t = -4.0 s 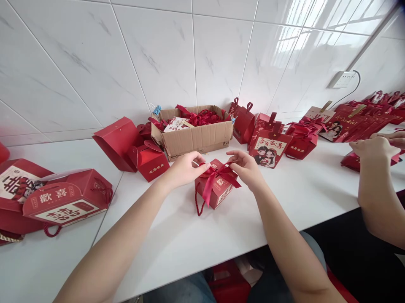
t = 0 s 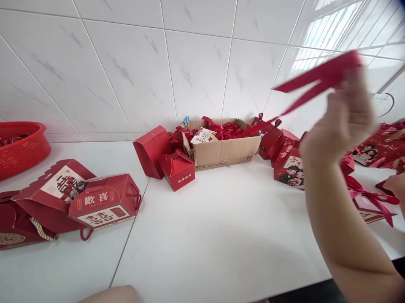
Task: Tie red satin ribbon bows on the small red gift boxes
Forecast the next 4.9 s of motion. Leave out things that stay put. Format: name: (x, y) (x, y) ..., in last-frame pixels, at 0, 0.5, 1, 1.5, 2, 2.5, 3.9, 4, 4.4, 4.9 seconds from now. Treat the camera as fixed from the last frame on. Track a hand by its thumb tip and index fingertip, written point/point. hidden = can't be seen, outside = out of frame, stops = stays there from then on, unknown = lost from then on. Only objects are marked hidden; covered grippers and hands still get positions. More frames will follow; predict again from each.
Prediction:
small square red gift box with rounded flaps: (179, 171) (181, 171) (178, 172) (219, 210) (225, 221) (228, 217) (243, 221) (243, 221) (243, 222) (249, 222)
red satin ribbon: (323, 77) (248, 177) (247, 179) (265, 202) (246, 189) (256, 191) (261, 198) (263, 199) (251, 205) (254, 206)
right hand: (347, 100)/(358, 61) (254, 180)/(251, 175) (258, 184)/(251, 178) (285, 186)/(280, 191) (250, 205)/(242, 198) (260, 190)/(261, 195) (255, 204)/(258, 200) (255, 205)/(258, 200) (252, 228)/(250, 192) (263, 234)/(268, 218)

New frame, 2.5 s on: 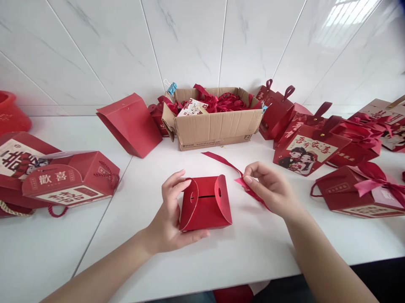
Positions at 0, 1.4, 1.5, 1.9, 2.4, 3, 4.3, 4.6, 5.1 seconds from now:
small square red gift box with rounded flaps: (206, 204) (219, 210) (219, 210) (216, 212) (221, 216) (220, 213) (219, 232) (217, 238) (218, 242)
red satin ribbon: (242, 177) (244, 187) (245, 188) (227, 196) (230, 198) (238, 198) (217, 188) (217, 182) (205, 194)
left hand: (208, 233)/(191, 182) (218, 193)/(221, 199) (220, 194)/(222, 201) (199, 190)/(202, 199) (218, 237)/(237, 236) (197, 192)/(195, 191) (201, 189)/(202, 199) (205, 193)/(199, 212) (172, 179)/(181, 188)
right hand: (244, 177)/(245, 183) (231, 196)/(237, 190) (231, 197)/(237, 190) (223, 223)/(225, 181) (232, 235)/(241, 217) (246, 188)/(247, 192) (222, 205)/(206, 206) (220, 212)/(203, 217) (218, 252)/(208, 220)

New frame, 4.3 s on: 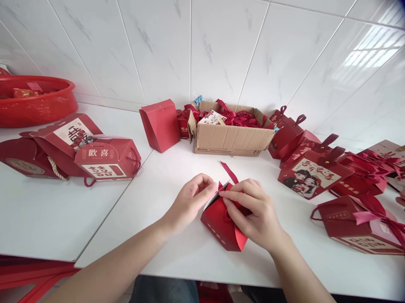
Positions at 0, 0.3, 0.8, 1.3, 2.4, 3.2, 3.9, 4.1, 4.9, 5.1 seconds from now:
small square red gift box with rounded flaps: (225, 221) (223, 225) (225, 226) (233, 222) (232, 215) (227, 217) (227, 217) (227, 217) (227, 217) (235, 226)
red satin ribbon: (228, 186) (229, 180) (220, 186) (224, 200) (236, 205) (234, 206) (232, 204) (235, 206) (234, 205) (260, 209)
left hand: (217, 182)/(214, 192) (220, 186)/(212, 201) (198, 168)/(202, 177) (181, 159)/(173, 152) (208, 189)/(213, 191) (186, 194)/(174, 232) (202, 202)/(197, 216) (197, 210)/(193, 223) (196, 188)/(200, 175) (213, 164)/(223, 155)
right hand: (231, 199)/(219, 196) (229, 204)/(216, 204) (224, 234)/(220, 207) (258, 214)/(253, 199) (259, 218)/(266, 212) (280, 201)/(273, 240) (280, 201)/(258, 193) (281, 207)/(269, 219) (282, 197)/(266, 189) (301, 174)/(275, 174)

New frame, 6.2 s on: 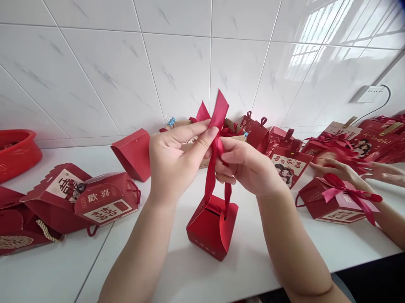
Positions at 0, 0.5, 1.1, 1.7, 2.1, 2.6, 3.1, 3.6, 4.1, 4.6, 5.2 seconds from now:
small square red gift box with rounded flaps: (213, 228) (215, 208) (217, 195) (216, 196) (215, 194) (216, 174) (217, 163) (220, 164) (221, 172) (212, 175) (213, 175)
red satin ribbon: (216, 143) (220, 144) (222, 157) (222, 155) (219, 140) (217, 142) (216, 148) (218, 150) (224, 162) (215, 166) (216, 165)
left hand: (221, 130)/(220, 125) (220, 142)/(214, 123) unknown
right hand: (216, 154)/(223, 167) (228, 127)/(215, 142) (227, 142)/(235, 165) (232, 136)/(216, 150) (243, 128)/(242, 148) (246, 135)/(247, 148) (258, 134)/(262, 145) (263, 142)/(264, 148) (242, 144)/(238, 141) (219, 166)/(222, 167) (222, 162)/(226, 164)

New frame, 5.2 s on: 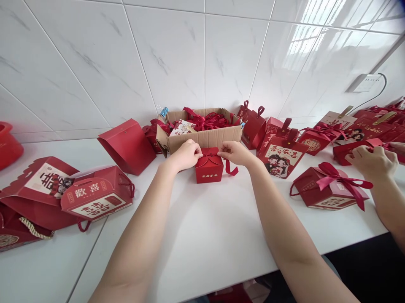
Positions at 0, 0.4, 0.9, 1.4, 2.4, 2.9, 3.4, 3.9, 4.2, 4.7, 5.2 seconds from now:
red satin ribbon: (211, 157) (214, 157) (217, 153) (214, 149) (213, 151) (213, 149) (214, 150) (213, 151) (213, 151) (213, 155) (208, 153)
left hand: (202, 154)/(200, 158) (202, 155)/(201, 158) (205, 155)/(203, 159) (206, 155)/(203, 155) (216, 142)/(214, 139) (212, 139)/(210, 137) (207, 140)/(206, 141) (207, 155)/(204, 157) (207, 155)/(203, 157) (211, 148)/(207, 150) (211, 144)/(212, 141)
right hand: (217, 154)/(222, 155) (218, 149)/(232, 162) (219, 139)/(216, 144) (214, 141)/(210, 141) (211, 151)/(216, 150) (213, 144)/(214, 153) (212, 146)/(215, 149) (215, 149)/(216, 151) (214, 148)/(216, 150) (214, 155)/(213, 160) (208, 156)/(215, 163)

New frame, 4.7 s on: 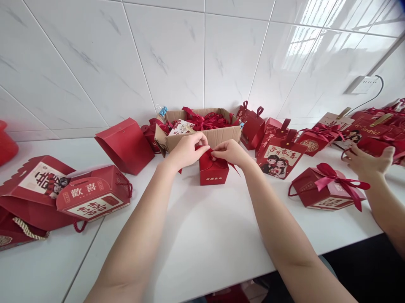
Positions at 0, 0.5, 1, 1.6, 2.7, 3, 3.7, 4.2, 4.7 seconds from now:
left hand: (210, 148)/(206, 150) (210, 144)/(211, 141) (209, 151)/(203, 155) (210, 154)/(205, 148) (206, 150)/(207, 145) (206, 150)/(208, 145) (211, 155)/(211, 159) (209, 156)/(208, 158) (207, 157)/(207, 159)
right hand: (213, 155)/(212, 160) (207, 157)/(214, 164) (208, 152)/(211, 158) (208, 151)/(215, 151) (210, 153)/(214, 159) (209, 152)/(216, 159) (211, 152)/(218, 159) (209, 154)/(230, 157) (214, 152)/(229, 154)

